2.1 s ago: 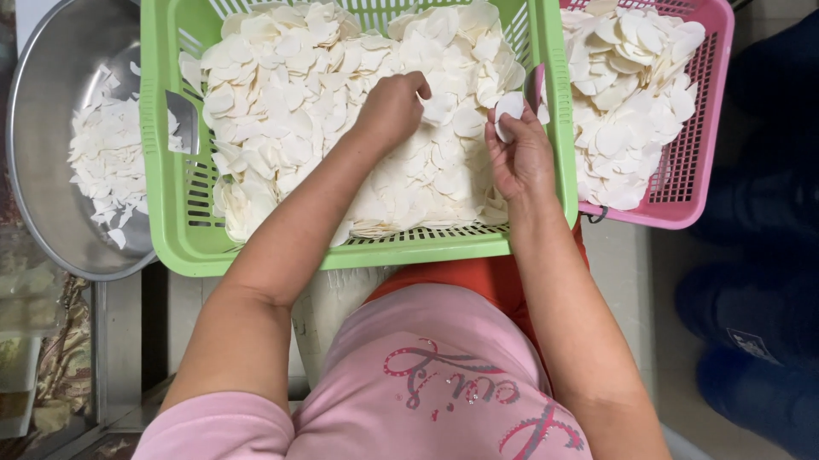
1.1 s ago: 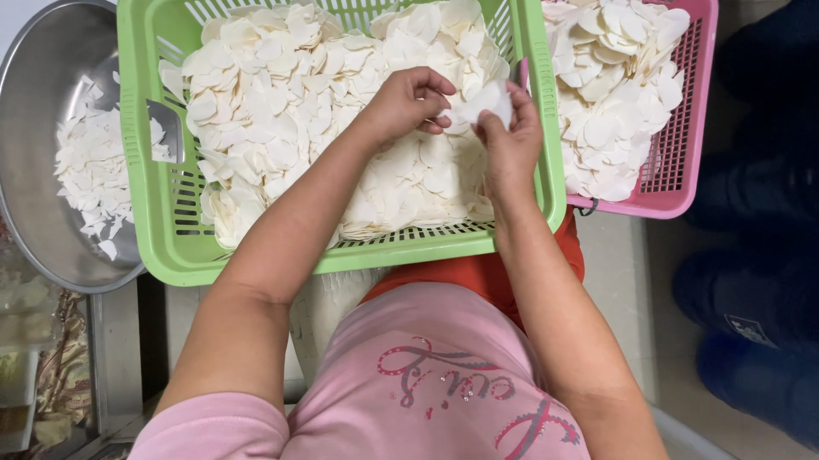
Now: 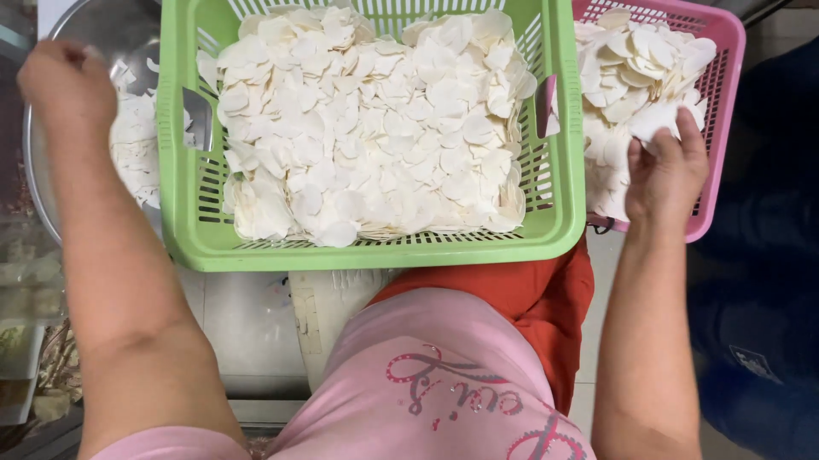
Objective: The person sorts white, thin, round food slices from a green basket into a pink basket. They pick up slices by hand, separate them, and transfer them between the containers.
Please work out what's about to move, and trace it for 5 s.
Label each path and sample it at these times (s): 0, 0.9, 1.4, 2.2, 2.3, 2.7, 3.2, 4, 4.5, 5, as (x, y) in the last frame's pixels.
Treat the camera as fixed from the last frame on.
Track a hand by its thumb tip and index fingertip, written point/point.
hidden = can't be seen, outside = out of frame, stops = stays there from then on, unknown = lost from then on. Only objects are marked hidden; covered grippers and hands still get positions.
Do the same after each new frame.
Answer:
cluster of thin white slices: hidden hidden hidden (477, 107) (486, 116) (494, 111) (494, 126) (654, 142) hidden hidden
broken white slice fragment: hidden hidden hidden hidden hidden hidden (510, 107) (98, 74) hidden hidden
left hand: (98, 61)/(85, 51) (435, 116)/(450, 102) (436, 112)/(467, 88) (462, 100)/(482, 88) (472, 101)/(489, 89) (477, 116)/(491, 89) (493, 104)/(497, 100) (98, 84)/(85, 69) (395, 38)/(425, 8) (479, 49)/(482, 43)
right hand: (648, 131)/(679, 112) (511, 121)/(520, 93) (522, 116)/(531, 98) (502, 124)/(508, 105) (508, 124)/(518, 105) (518, 117)/(525, 102) (497, 130)/(506, 111) (659, 139)/(670, 121) (579, 126)/(599, 95) (525, 135)/(524, 116)

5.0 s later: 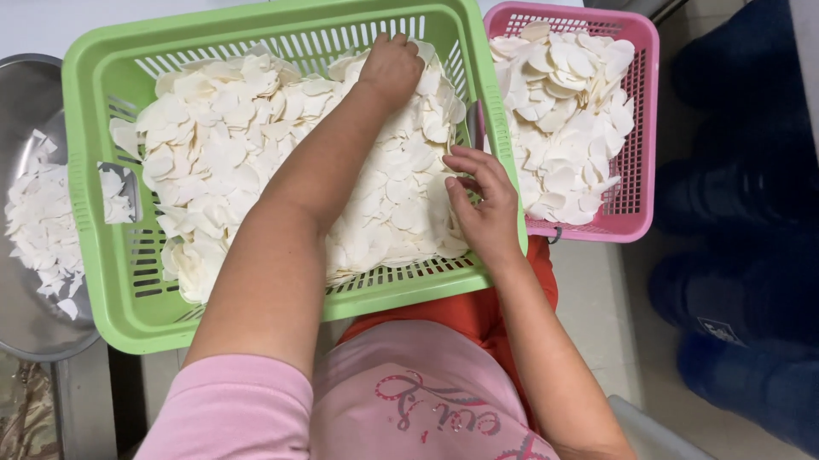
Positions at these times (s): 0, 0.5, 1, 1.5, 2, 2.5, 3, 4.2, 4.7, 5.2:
stack of round white slices: hidden hidden hidden hidden hidden (411, 104) (412, 144) (431, 161) (428, 160) (422, 161)
left hand: (408, 80)/(411, 73) (405, 86)/(393, 88) (397, 78)/(400, 79) (395, 79)/(391, 80) (400, 89)/(391, 85) (395, 107)/(400, 95) (402, 161)/(398, 136) (400, 154)/(400, 138) (385, 149)/(374, 116) (433, 182)/(412, 128)
right hand: (451, 179)/(446, 162) (453, 177)/(447, 162) (454, 176)/(447, 163) (452, 175)/(445, 162) (453, 174)/(444, 161) (432, 166)/(457, 127) (425, 159)/(438, 134) (463, 149)/(429, 127) (439, 159)/(432, 128) (428, 159)/(433, 138)

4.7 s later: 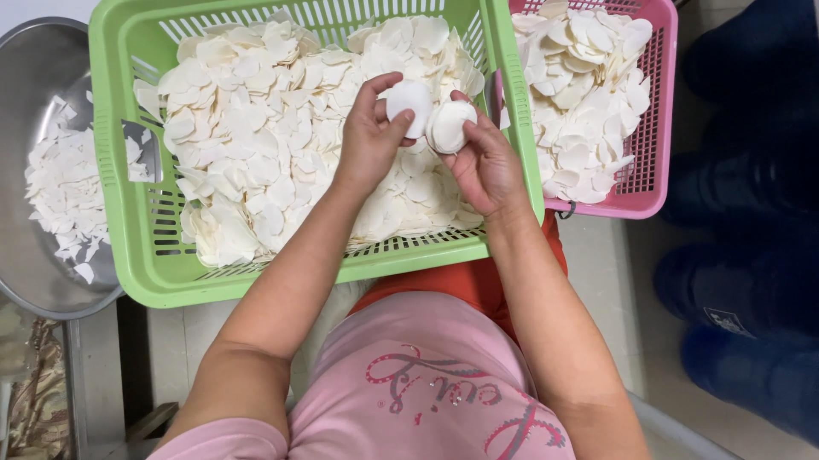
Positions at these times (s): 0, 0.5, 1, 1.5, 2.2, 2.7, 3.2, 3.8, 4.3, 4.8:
stack of round white slices: (450, 126) (444, 128) (445, 132) (581, 113) (588, 123) stops
left hand: (410, 113)/(400, 79) (455, 148)/(436, 94) (429, 126)/(426, 111) (281, 66)/(275, 67) (169, 78)/(148, 47) (374, 57)/(367, 46) (385, 66)/(373, 35) (402, 58)/(376, 38) (404, 56)/(401, 42) (428, 49)/(429, 36)
right hand: (463, 123)/(456, 94) (451, 125)/(455, 107) (446, 131)/(458, 112) (597, 109)/(607, 93) (587, 129)/(596, 128) (612, 133)/(617, 135) (602, 124)/(608, 117) (554, 96)/(561, 85) (520, 117)/(525, 106) (491, 112)/(499, 87)

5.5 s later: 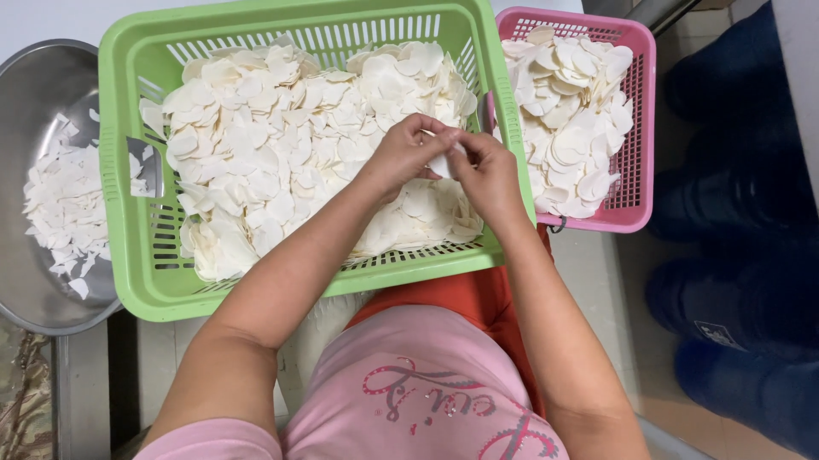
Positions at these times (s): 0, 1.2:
right hand: (450, 148)/(450, 129) (651, 170)/(662, 156)

